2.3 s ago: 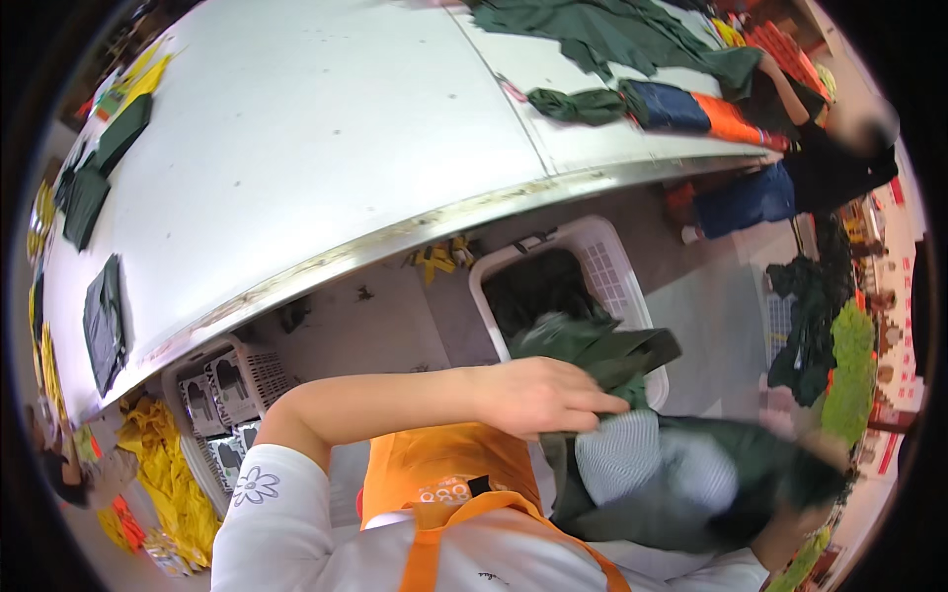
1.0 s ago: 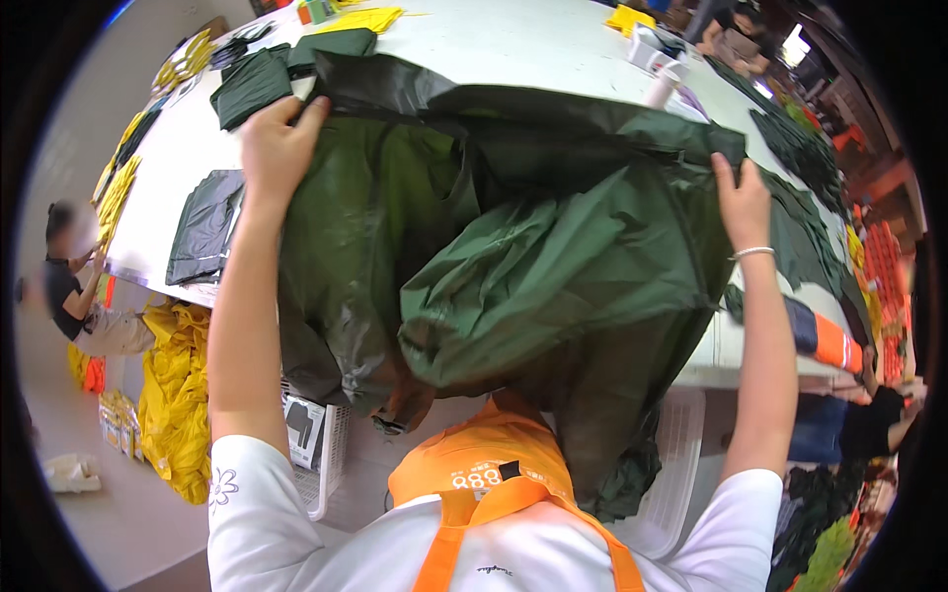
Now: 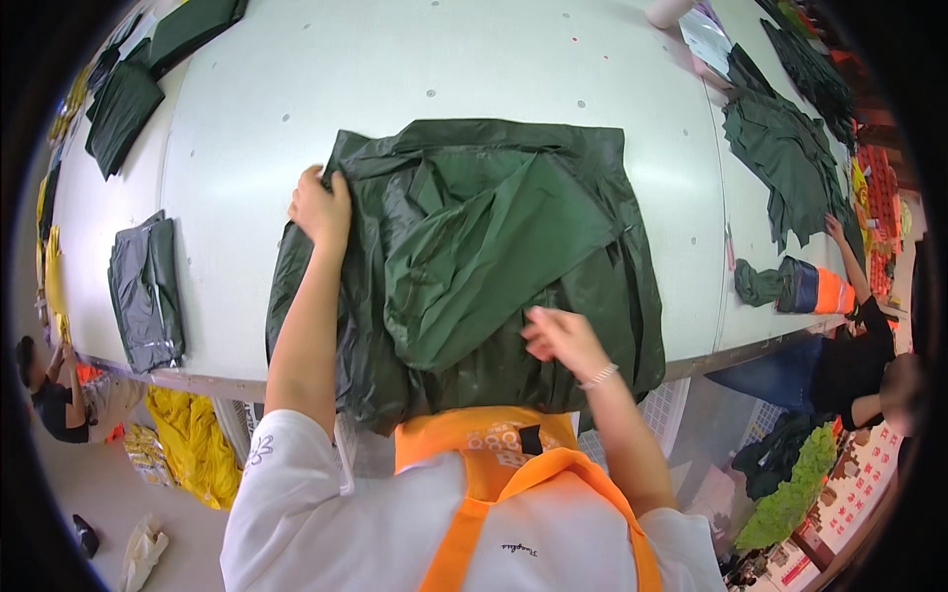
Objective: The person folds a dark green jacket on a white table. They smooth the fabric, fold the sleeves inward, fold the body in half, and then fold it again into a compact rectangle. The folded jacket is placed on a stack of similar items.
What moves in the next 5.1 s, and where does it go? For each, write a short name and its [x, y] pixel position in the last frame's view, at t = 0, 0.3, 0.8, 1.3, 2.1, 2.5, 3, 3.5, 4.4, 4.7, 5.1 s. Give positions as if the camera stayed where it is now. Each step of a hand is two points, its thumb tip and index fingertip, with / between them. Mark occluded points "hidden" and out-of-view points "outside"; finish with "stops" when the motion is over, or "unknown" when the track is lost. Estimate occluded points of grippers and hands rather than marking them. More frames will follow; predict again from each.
dark green jacket: [474, 274] [449, 278] [456, 292] [466, 288] [475, 314] [438, 293] [448, 304] [509, 283] [434, 304] [412, 308] [408, 310]
pink thread snips: [730, 247] [730, 247] [730, 247] [730, 247] [730, 247] [730, 247] [730, 247] [730, 247] [403, 187] [390, 208] [402, 253]
left hand: [338, 173]/[321, 168] [397, 311]/[408, 327] [489, 323]/[479, 302] [514, 341]/[527, 343] [345, 268]/[323, 253] [490, 325]/[489, 309] [498, 378]/[494, 360] [369, 262]/[342, 245] [366, 217]/[366, 207] [377, 222]/[380, 219] [372, 226]/[383, 225]
right hand: [537, 311]/[528, 319] [554, 278]/[539, 268] [623, 282]/[643, 261] [478, 310]/[475, 304] [596, 270]/[600, 269] [593, 255]/[596, 255] [577, 259]/[579, 238] [702, 232]/[705, 220] [395, 187]/[396, 199] [383, 211]/[391, 211] [390, 246]/[398, 240]

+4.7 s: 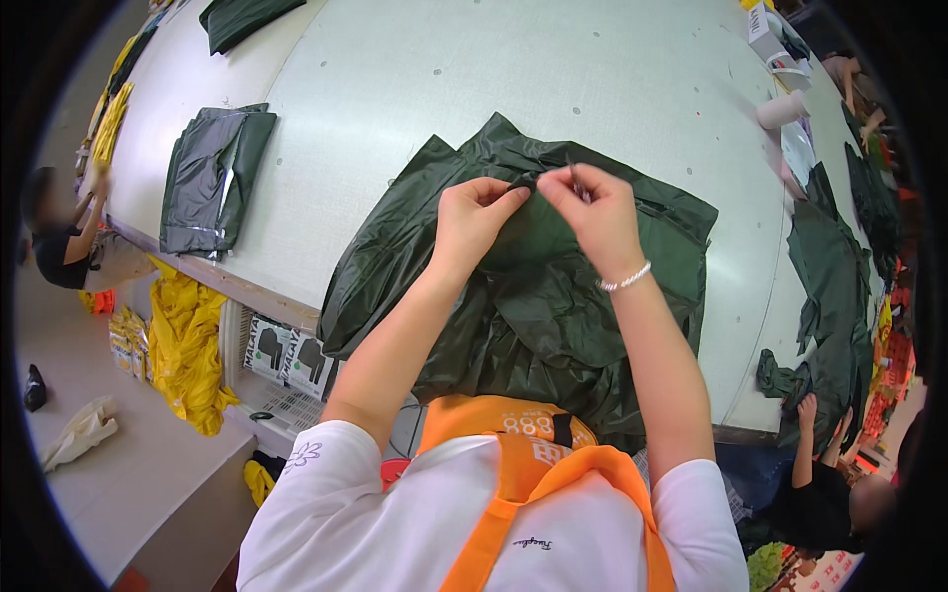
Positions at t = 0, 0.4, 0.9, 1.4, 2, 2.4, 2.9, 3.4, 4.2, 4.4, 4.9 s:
dark green jacket: [526, 281] [521, 282] [522, 279] [526, 281] [539, 281] [564, 279] [586, 278] [602, 272] [637, 268] [631, 275] [630, 266]
pink thread snips: [578, 184] [561, 226] [580, 203] [562, 210] [583, 212] [718, 278] [712, 247] [726, 250] [752, 267] stops
left hand: [521, 195]/[518, 194] [519, 195]/[523, 199] [529, 211]/[528, 204] [534, 206]/[529, 206] [545, 209]/[540, 207] [465, 156]/[452, 121] [681, 241]/[680, 229] [693, 238]/[687, 233] [706, 251]/[702, 243] [706, 246]/[700, 237] [699, 244]/[696, 235]
right hand: [542, 186]/[545, 190] [529, 219]/[535, 217] [549, 196]/[553, 194] [562, 220]/[568, 216] [565, 217]/[578, 212] [700, 265]/[706, 269] [690, 247]/[695, 247] [698, 241]/[697, 243] [719, 258]/[714, 272] [718, 258]/[716, 257] [723, 258]/[715, 265]

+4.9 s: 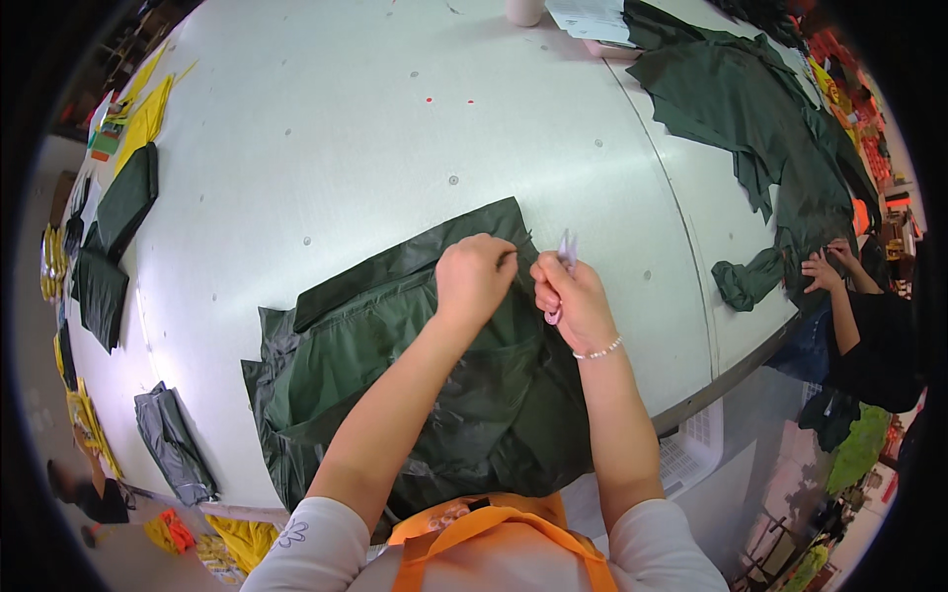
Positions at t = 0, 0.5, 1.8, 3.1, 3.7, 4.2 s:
dark green jacket: [430, 370] [430, 373] [426, 378] [403, 397] [393, 417] [389, 425]
pink thread snips: [561, 271] [553, 262] [524, 244] [644, 261] [654, 271] [654, 271]
left hand: [513, 259]/[505, 249] [515, 262]/[507, 252] [508, 242]/[510, 241] [323, 426]/[291, 416] [322, 413]/[307, 410] [402, 414]/[391, 380]
right hand: [543, 259]/[540, 275] [530, 253]/[532, 255] [522, 249]/[532, 238] [641, 260]/[652, 251] [520, 342]/[523, 320] [444, 411]/[421, 389]

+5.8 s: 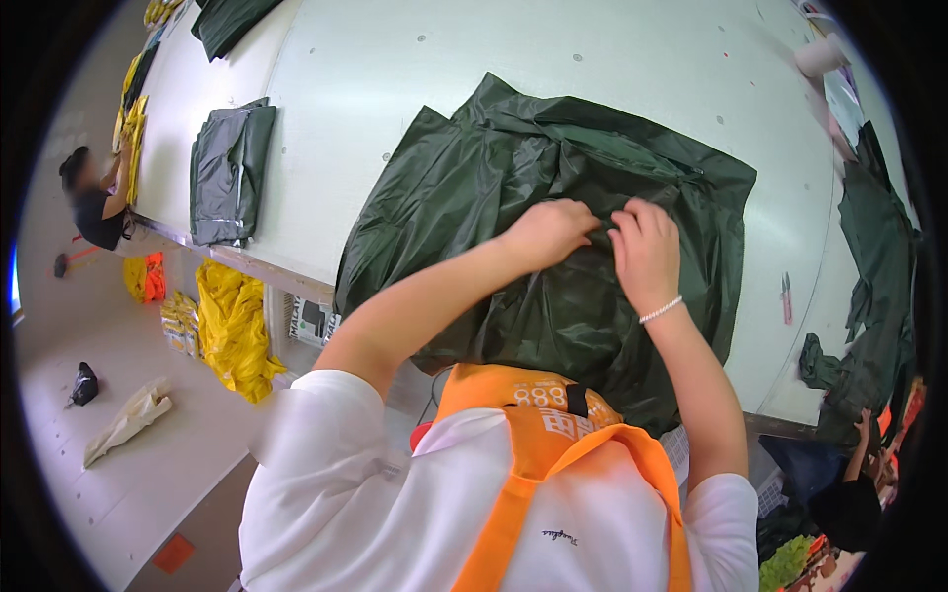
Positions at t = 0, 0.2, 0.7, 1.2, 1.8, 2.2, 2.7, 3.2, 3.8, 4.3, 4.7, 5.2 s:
dark green jacket: [548, 252] [556, 243] [566, 247] [574, 245] [579, 237] [586, 238] [593, 238] [594, 236] [597, 252] [589, 262] [572, 259] [518, 271]
pink thread snips: [787, 299] [787, 299] [787, 299] [787, 299] [787, 299] [787, 299] [787, 299] [787, 299] [787, 299] [777, 311] [773, 253] [502, 148]
left hand: [584, 244]/[592, 221] [600, 218]/[603, 200] [612, 170]/[616, 154] [592, 124]/[596, 108] [600, 120]/[613, 114] [655, 196]/[672, 153] [709, 174]/[689, 155] [695, 150]/[683, 152] [523, 95]/[509, 90] [480, 147]/[462, 158] [489, 145]/[486, 142] [484, 152]/[491, 138]
right hand: [613, 230]/[617, 211] [623, 206]/[624, 197] [629, 171]/[631, 167] [622, 183]/[626, 164] [638, 131]/[642, 129] [691, 167]/[688, 148] [710, 172]/[713, 169] [713, 170]/[719, 171] [739, 195]/[744, 194] [767, 323]/[782, 318] [761, 254]/[771, 246] [500, 141]/[505, 131]

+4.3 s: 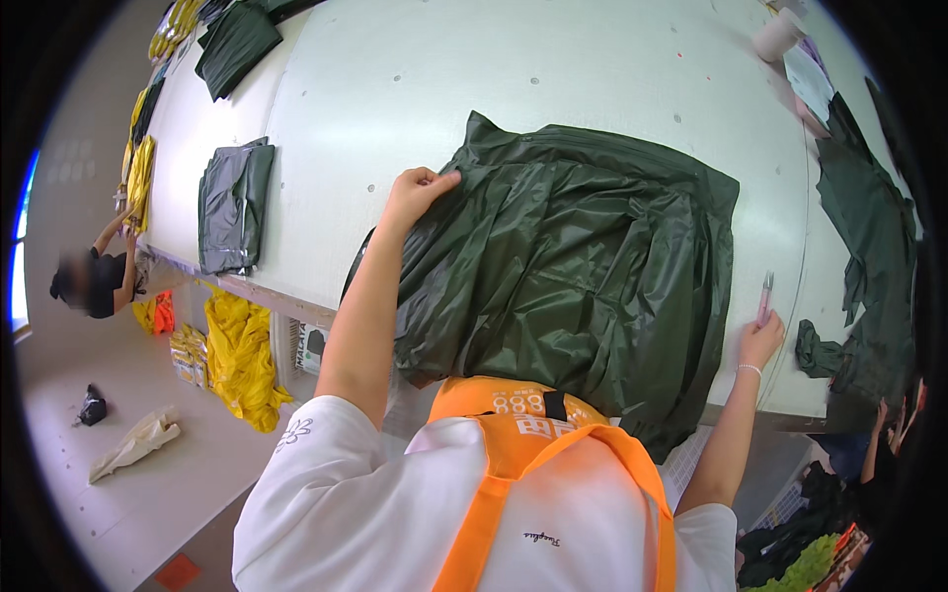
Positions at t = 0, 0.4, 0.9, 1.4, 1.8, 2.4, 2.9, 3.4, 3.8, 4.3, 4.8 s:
dark green jacket: [563, 274] [544, 272] [484, 281] [459, 271] [452, 269] [449, 274] [441, 278] [513, 276] [554, 289] [488, 286] [486, 291]
pink thread snips: [764, 300] [744, 238] [443, 170] [421, 154] [392, 161] [384, 164] [382, 154] [431, 157] [490, 168] [462, 220] [456, 221]
left hand: [451, 176]/[437, 188] [458, 173]/[456, 171] [444, 178]/[451, 165] [417, 163]/[432, 157] [410, 162]/[426, 153] [408, 164]/[421, 154] [419, 169]/[422, 162] [438, 187]/[430, 184] [456, 201]/[449, 199] [469, 209]/[460, 204] [472, 213]/[462, 208]
right hand: [758, 315]/[772, 307] [736, 244]/[746, 235] [454, 166]/[459, 157] [463, 153]/[472, 146] [434, 163]/[441, 148] [434, 163]/[435, 144] [415, 159]/[418, 145] [447, 171]/[458, 166] [482, 184]/[488, 195] [495, 227]/[509, 212] [492, 226]/[506, 222]

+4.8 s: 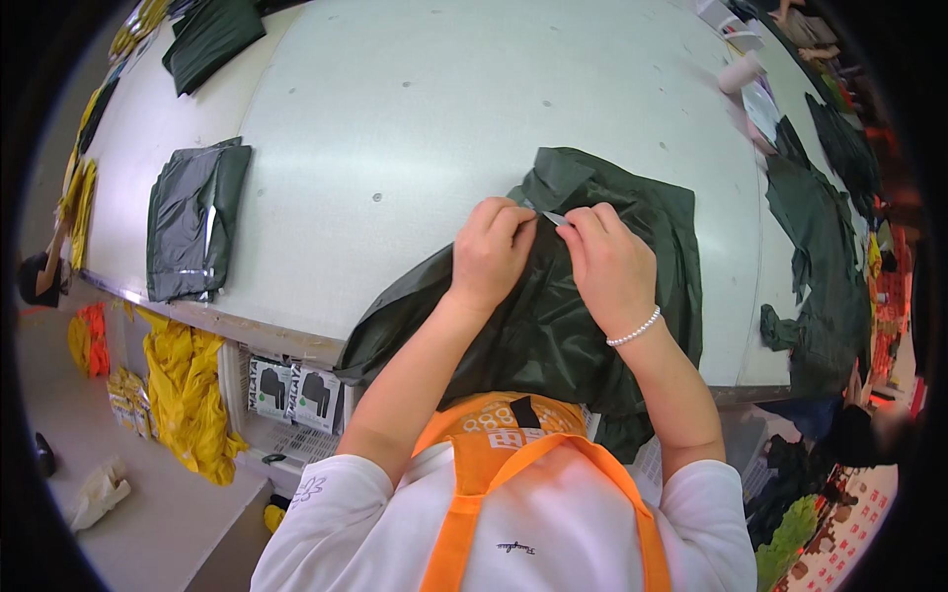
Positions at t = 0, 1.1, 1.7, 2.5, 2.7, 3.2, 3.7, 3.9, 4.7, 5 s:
dark green jacket: [548, 296] [561, 291] [552, 513] [660, 572] [692, 376] [551, 237] [543, 189] [543, 189] [533, 195] [530, 203]
pink thread snips: [558, 221] [753, 295] [753, 295] [753, 295] [753, 295] [753, 295] [753, 295] [750, 296] [584, 337] [570, 344]
left hand: [529, 221]/[527, 214] [636, 278]/[630, 279] outside/[537, 573] outside unknown
right hand: [564, 231]/[579, 227] [657, 307]/[652, 292] [602, 409]/[600, 396] unknown

